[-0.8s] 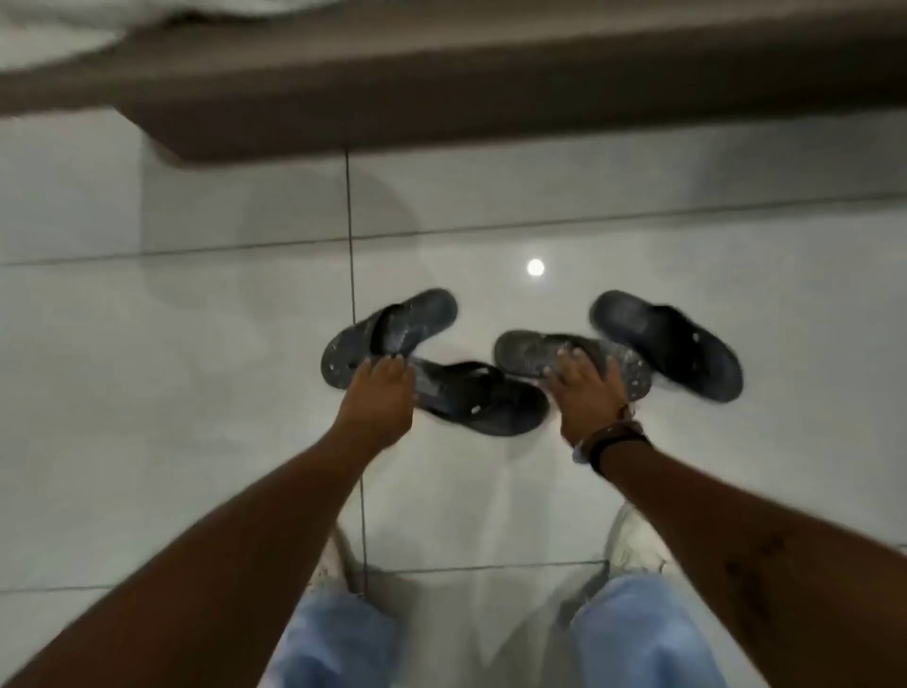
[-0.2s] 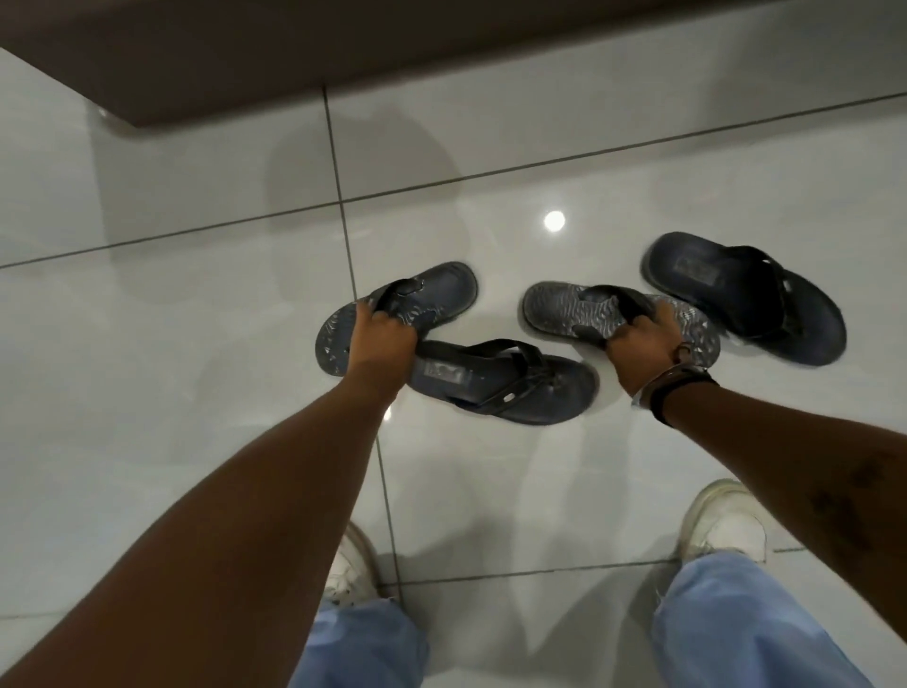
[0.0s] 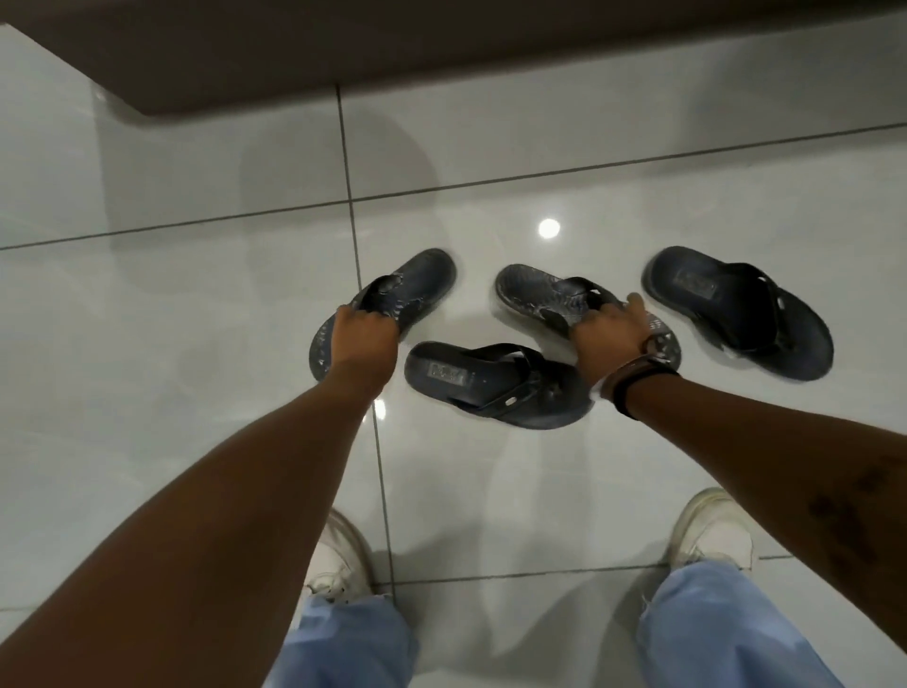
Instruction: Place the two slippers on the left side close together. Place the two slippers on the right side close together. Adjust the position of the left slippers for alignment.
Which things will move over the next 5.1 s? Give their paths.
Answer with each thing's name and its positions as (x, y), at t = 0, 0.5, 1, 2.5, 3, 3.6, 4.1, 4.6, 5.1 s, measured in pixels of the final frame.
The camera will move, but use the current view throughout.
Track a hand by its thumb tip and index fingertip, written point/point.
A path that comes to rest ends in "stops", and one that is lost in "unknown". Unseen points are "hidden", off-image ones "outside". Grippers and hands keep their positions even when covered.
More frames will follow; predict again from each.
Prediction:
dark patterned flip-flop: (383, 311) (296, 338) (282, 361) (309, 360) (309, 360) (290, 357) (305, 356) (318, 359) (318, 331)
dark patterned flip-flop: (587, 316) (376, 294) (356, 343) (366, 341) (366, 341) (366, 341) (373, 332) (376, 328) (380, 315)
black flip-flop with heel label: (499, 384) (499, 384) (499, 384) (557, 319) (579, 331) (575, 320) stops
black flip-flop with heel label: (740, 312) (740, 312) (740, 312) (646, 298) (662, 307) stops
left hand: (380, 341)/(381, 338) (315, 334)/(312, 334) (308, 362)/(303, 356) (593, 345)/(590, 344) (603, 345)/(609, 352) (356, 343)/(324, 349) (345, 325)/(330, 335) (371, 341)/(346, 347) (350, 326)/(340, 317)
right hand: (589, 367)/(587, 355) (344, 313)/(352, 315) (325, 349)/(329, 350) (633, 331)/(633, 330) (628, 332)/(631, 325) (474, 362)/(465, 320) (474, 371)/(465, 317) (471, 371)/(465, 317) (469, 363)/(467, 312)

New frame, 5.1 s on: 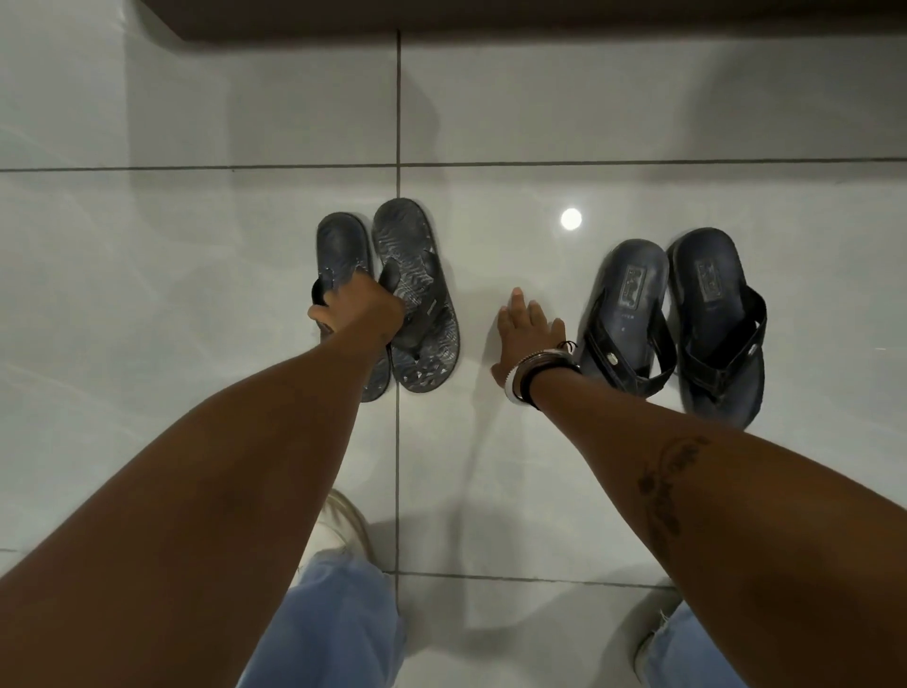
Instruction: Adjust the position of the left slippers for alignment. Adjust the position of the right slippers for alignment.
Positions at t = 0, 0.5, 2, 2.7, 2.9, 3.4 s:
dark patterned flip-flop: (351, 305) (368, 261) stops
dark patterned flip-flop: (417, 295) (435, 260) (427, 258) stops
black flip-flop with heel label: (625, 326) (625, 326) (621, 341) (654, 334) (728, 305) (765, 284)
black flip-flop with heel label: (717, 328) (717, 328) (717, 328) (743, 316) (816, 295) (873, 280)
left hand: (385, 304)/(374, 293) (406, 252)/(395, 257) (524, 265)/(499, 230) (597, 307)/(580, 275) (642, 293)/(619, 261) (671, 281)/(637, 249)
right hand: (506, 359)/(509, 304) (519, 347)/(512, 288) (622, 306)/(640, 282) (689, 348)/(710, 344) (763, 311)/(786, 304) (830, 286)/(840, 289)

